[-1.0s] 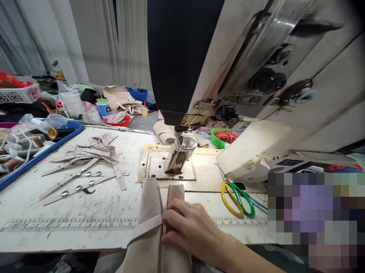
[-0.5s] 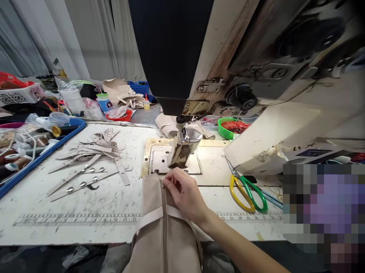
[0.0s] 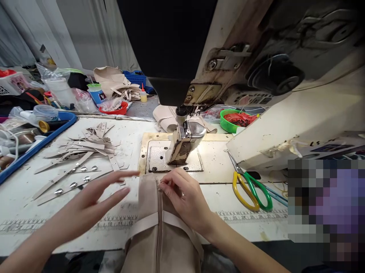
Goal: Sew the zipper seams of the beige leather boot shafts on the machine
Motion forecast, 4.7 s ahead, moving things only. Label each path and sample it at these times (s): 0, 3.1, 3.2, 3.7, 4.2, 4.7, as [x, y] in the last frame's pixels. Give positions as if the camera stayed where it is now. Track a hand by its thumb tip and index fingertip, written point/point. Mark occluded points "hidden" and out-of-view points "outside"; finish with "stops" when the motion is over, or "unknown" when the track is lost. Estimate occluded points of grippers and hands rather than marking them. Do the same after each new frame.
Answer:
slim metal tool with blue handle: [274, 194] hidden [175, 225] [172, 221] [164, 215] [168, 217]

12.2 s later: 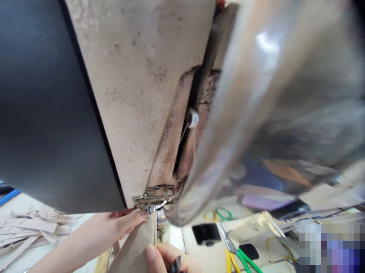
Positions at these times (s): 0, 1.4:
beige leather boot shaft with zipper and strap: [136, 246] outside
left hand: [148, 209]/[143, 224] [127, 263]/[130, 246]

